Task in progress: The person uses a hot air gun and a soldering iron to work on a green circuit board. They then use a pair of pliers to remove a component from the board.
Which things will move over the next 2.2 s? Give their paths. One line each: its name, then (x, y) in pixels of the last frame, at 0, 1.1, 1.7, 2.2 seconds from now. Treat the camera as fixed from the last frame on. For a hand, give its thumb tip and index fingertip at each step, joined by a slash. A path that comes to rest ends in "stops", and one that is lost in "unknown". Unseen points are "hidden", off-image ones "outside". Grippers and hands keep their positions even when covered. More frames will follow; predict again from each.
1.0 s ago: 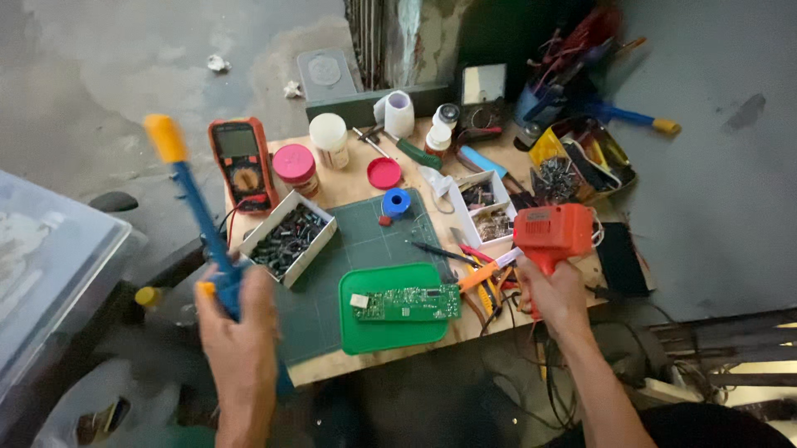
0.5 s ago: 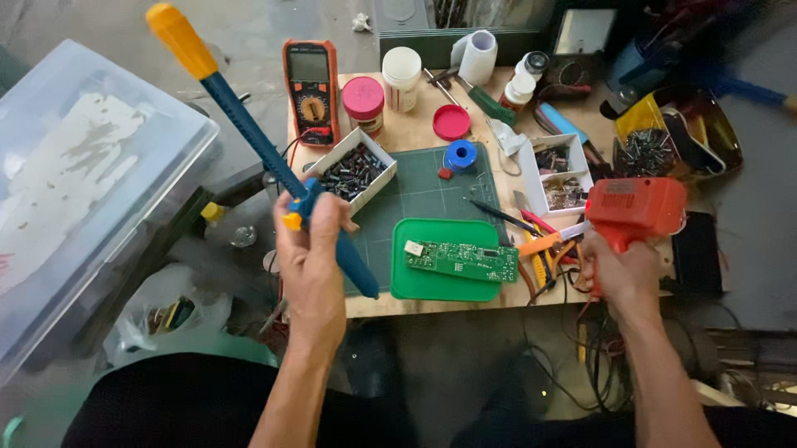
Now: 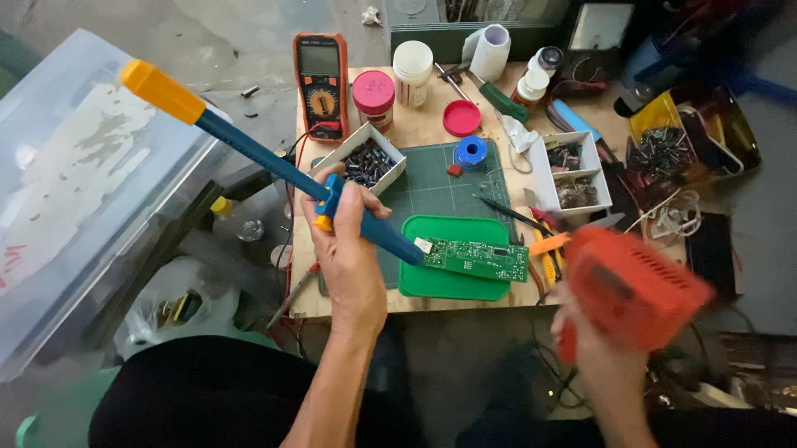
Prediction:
blue and yellow desoldering pump: (289, 173) (322, 187) (329, 164) (322, 159)
red soldering gun: (629, 289) (538, 308) (530, 302) (533, 302)
left hand: (348, 189)/(338, 172) (381, 187)/(371, 179) (352, 183)/(365, 158) (358, 181)/(355, 166)
right hand: (560, 292)/(557, 295) (490, 321)/(501, 295) (487, 317)/(496, 287) (488, 318)/(486, 311)

